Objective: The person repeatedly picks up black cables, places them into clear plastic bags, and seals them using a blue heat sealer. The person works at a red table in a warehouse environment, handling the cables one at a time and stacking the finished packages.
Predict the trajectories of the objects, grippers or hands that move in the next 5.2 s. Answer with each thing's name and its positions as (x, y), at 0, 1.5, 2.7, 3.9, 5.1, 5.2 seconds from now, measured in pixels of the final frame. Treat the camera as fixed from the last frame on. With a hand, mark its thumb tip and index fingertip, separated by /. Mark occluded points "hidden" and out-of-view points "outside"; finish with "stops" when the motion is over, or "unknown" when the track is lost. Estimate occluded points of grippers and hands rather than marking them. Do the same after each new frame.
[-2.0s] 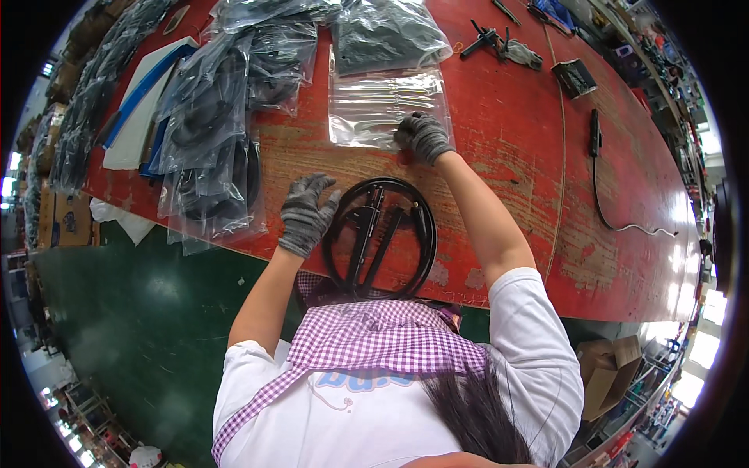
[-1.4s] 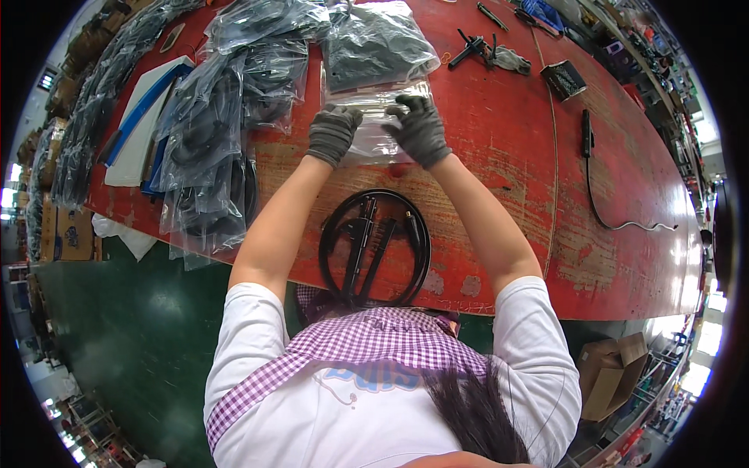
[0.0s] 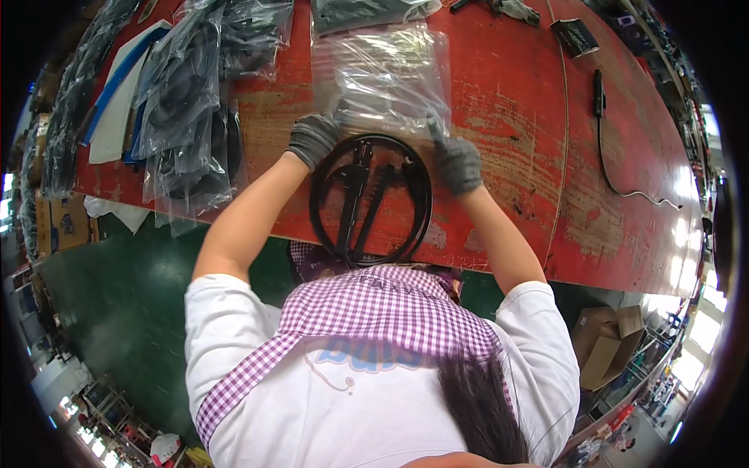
black cable with clamp handle: (607, 178) (607, 178) (613, 178) (258, 114) (377, 193) (378, 193)
left hand: (330, 127)/(340, 105) (276, 147)/(279, 134) (574, 125)/(580, 111) (125, 113)/(129, 143) (392, 215)/(380, 193) (385, 194)/(372, 168)
right hand: (437, 152)/(434, 132) (411, 45)/(413, 45) (574, 157)/(577, 158) (523, 172)/(533, 176) (417, 177)/(429, 153) (413, 179)/(424, 154)

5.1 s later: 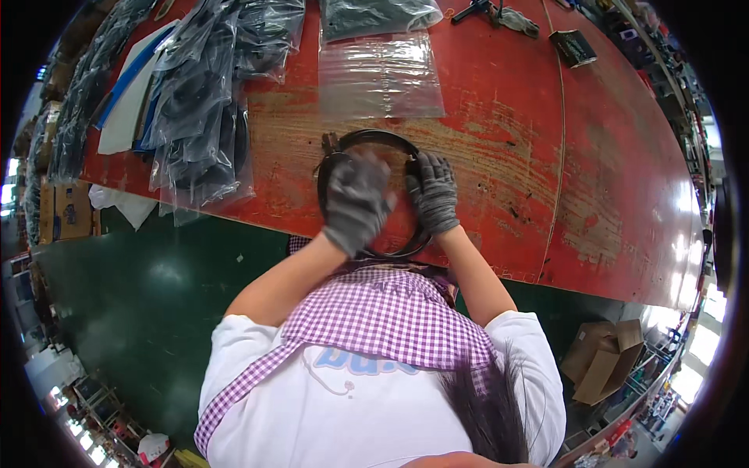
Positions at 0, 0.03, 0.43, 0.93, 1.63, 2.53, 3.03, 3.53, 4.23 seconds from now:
black wire brush: (470, 12) (470, 12) (470, 12) (470, 12) (470, 12) (412, 131) (370, 212) stops
left hand: (388, 214)/(378, 192) (382, 192)/(370, 168) (379, 177)/(366, 161) (341, 194)/(345, 170) (327, 192)/(323, 175) (327, 185)/(324, 173) (325, 198)/(321, 183) (333, 155)/(330, 142) (349, 90)/(357, 80)
right hand: (413, 178)/(425, 154) (409, 180)/(420, 155) (407, 177)/(417, 152) (405, 174)/(411, 153) (448, 68)/(451, 56) (451, 165)/(441, 153) (388, 228)/(385, 212) (383, 96)/(388, 91) (387, 99)/(383, 87)

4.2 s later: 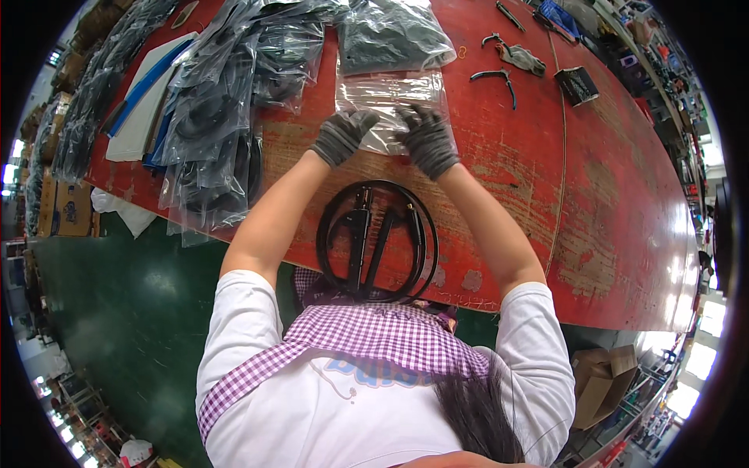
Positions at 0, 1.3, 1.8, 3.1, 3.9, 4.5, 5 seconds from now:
black cable with clamp handle: (377, 242) (371, 245) (361, 149) (332, 141) (107, 316) (129, 141) (154, 107)
black wire brush: (379, 248) (373, 248) (376, 149) (333, 141) (109, 318) (131, 143) (159, 114)
clear plastic bag: (392, 111) (375, 240) (361, 155) (343, 147) (115, 311) (137, 143) (159, 109)
left hand: (365, 126)/(373, 117) (328, 311)/(326, 306) (309, 213)/(306, 211) (263, 272)/(263, 265) (113, 311)/(132, 302) (108, 148)/(124, 146) (133, 110)/(146, 108)
right hand: (401, 138)/(397, 126) (424, 316)/(418, 307) (426, 206)/(416, 201) (398, 124)/(407, 149) (90, 246)/(98, 252) (185, 91)/(202, 94) (192, 142)/(205, 141)

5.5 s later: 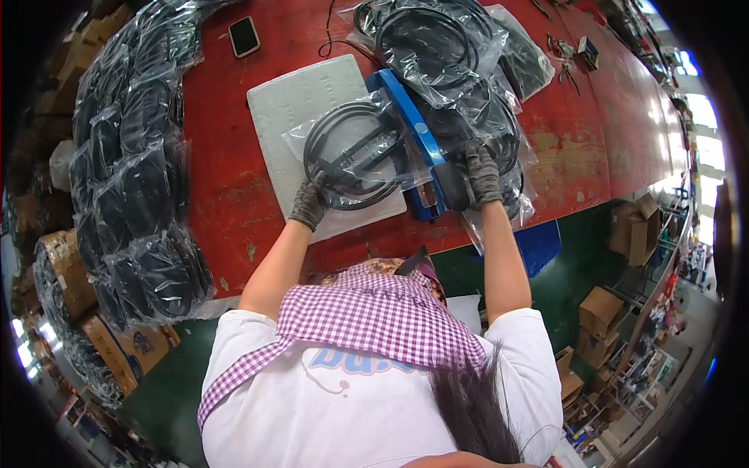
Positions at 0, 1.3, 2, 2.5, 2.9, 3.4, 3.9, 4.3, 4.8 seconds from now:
smartphone: (243, 36) (245, 32) outside outside outside outside outside hidden hidden
blue heat sealer: (419, 140) (406, 131) (402, 131) hidden hidden hidden hidden hidden hidden
left hand: (323, 174)/(327, 165) (266, 45)/(233, 45) outside outside outside outside outside outside outside
right hand: (461, 155)/(467, 148) (428, 204)/(428, 179) (423, 209)/(424, 184) unknown

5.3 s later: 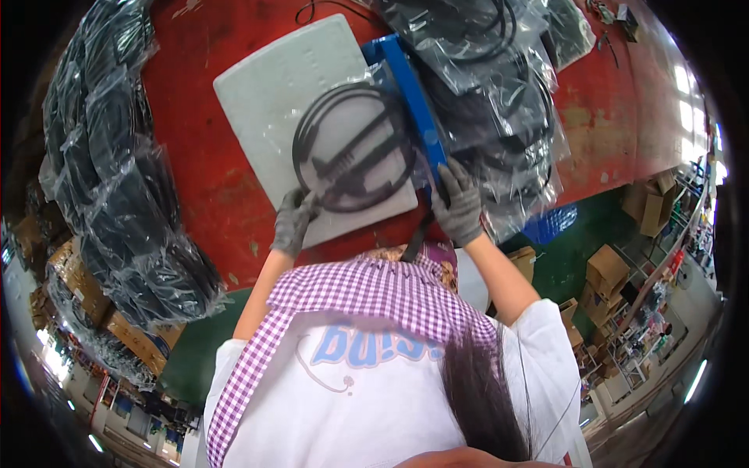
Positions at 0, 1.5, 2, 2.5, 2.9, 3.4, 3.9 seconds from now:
black cable with clamp handle: (355, 147) (231, 224) stops
black wire brush: (370, 160) (220, 229) stops
clear plastic bag: (355, 145) (230, 220) stops
blue heat sealer: (415, 111) (427, 141) (427, 141) (427, 141) (427, 141) (427, 141) (415, 121)
bagged black cable coil: (459, 21) (346, 191) (357, 219) (359, 146) (353, 151) (358, 144) (345, 144)
left hand: (313, 193)/(308, 189) (297, 221)/(336, 201) (305, 207)/(311, 201) (301, 154)/(287, 156) (316, 183)/(319, 184) (314, 179)/(320, 178) (313, 182)/(315, 179)
right hand: (438, 193)/(443, 166) (640, 35)/(494, 172) (439, 250)/(443, 260) (449, 153)/(448, 143) (419, 151)/(418, 150) (444, 135)/(448, 130) (430, 188)/(441, 163)

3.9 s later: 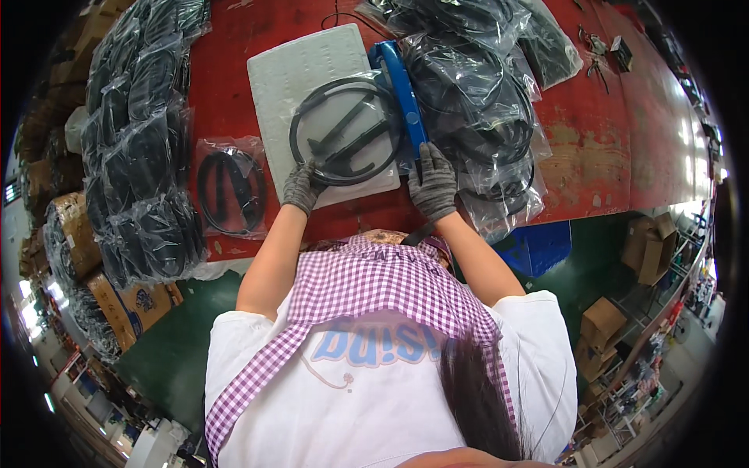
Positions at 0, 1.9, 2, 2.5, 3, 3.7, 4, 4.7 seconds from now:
bagged black cable coil: (345, 131) (332, 133) (302, 151) (249, 186) (235, 192) stops
bagged black cable coil: (466, 84) (466, 84) (466, 84) (483, 75) (429, 11) (361, 169) (352, 129) (337, 131)
left hand: (311, 160)/(314, 159) (327, 166)/(325, 165) (276, 174)/(269, 166) (211, 184)/(202, 183) (255, 159)/(278, 156) (308, 149)/(316, 151) (305, 118)/(310, 121) (310, 175)/(314, 175)
right hand: (415, 171)/(426, 144) (458, 124)/(449, 130) (454, 124)/(438, 130) (482, 109)/(475, 117) outside (435, 197)/(432, 200) (445, 142)/(451, 135) (416, 171)/(422, 149)

